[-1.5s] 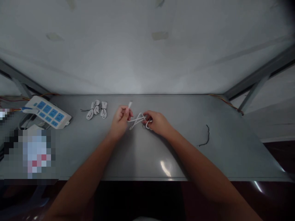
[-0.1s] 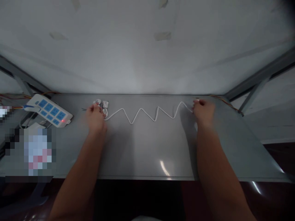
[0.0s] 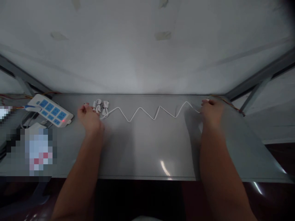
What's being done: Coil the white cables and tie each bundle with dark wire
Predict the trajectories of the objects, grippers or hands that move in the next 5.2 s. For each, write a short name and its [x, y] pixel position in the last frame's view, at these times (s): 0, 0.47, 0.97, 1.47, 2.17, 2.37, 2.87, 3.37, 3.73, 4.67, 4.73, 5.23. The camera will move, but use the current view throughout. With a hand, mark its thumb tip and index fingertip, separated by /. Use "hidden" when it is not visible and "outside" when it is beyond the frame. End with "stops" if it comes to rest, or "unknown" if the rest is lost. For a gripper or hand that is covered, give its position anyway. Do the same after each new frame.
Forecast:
white cable: [147, 114] [148, 116] [141, 115] [142, 115] [144, 116] [145, 117] [144, 122] [146, 117] [145, 119] [143, 115] [144, 116] [149, 122]
dark wire tie: [209, 137] [209, 137] [209, 137] [209, 137] [209, 137] [209, 137] [209, 137] [209, 137] [209, 137] [208, 139] [205, 137] [155, 129]
left hand: [87, 103]/[89, 104] [134, 111]/[131, 111] [141, 117]/[140, 116] [136, 112]/[134, 111] [124, 110]/[123, 113] [136, 114]/[132, 114] [138, 116]/[143, 115] [142, 114]/[147, 114] [146, 121]/[150, 117] [139, 113]/[140, 112] [139, 113]/[140, 112] [144, 117]/[147, 117]

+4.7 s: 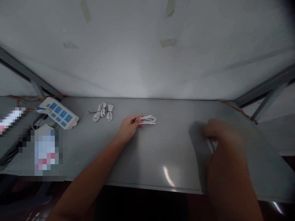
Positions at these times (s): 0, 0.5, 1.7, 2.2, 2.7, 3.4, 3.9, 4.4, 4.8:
white cable: [147, 120] [153, 127] [150, 131] [145, 128] stops
dark wire tie: [212, 145] [159, 136] [148, 134] [144, 135] hidden hidden hidden hidden hidden
left hand: [142, 118]/[143, 117] [147, 122]/[150, 122] [148, 126]/[148, 125] [144, 122]/[145, 121] [143, 122]/[145, 121] [143, 122]/[145, 123] [145, 124]/[146, 125] [147, 125]/[148, 126] [148, 126]/[149, 126]
right hand: [206, 131]/[207, 132] [160, 121]/[160, 121] [151, 120]/[154, 120] [151, 130]/[144, 120] [145, 140]/[137, 120] [147, 138]/[141, 124] [146, 138]/[142, 126] [146, 131]/[144, 132] [149, 128]/[145, 131]

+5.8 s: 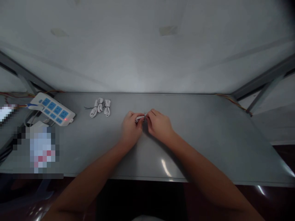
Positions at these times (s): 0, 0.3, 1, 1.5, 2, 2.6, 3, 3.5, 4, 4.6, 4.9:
left hand: [142, 118]/[144, 116] [140, 116]/[143, 115] [145, 115]/[138, 118] [147, 119]/[146, 114] [144, 113]/[143, 115] [141, 112]/[142, 115] [142, 112]/[141, 116] [142, 115]/[140, 116] [143, 115]/[142, 116] [144, 116]/[142, 117] [147, 120]/[144, 114]

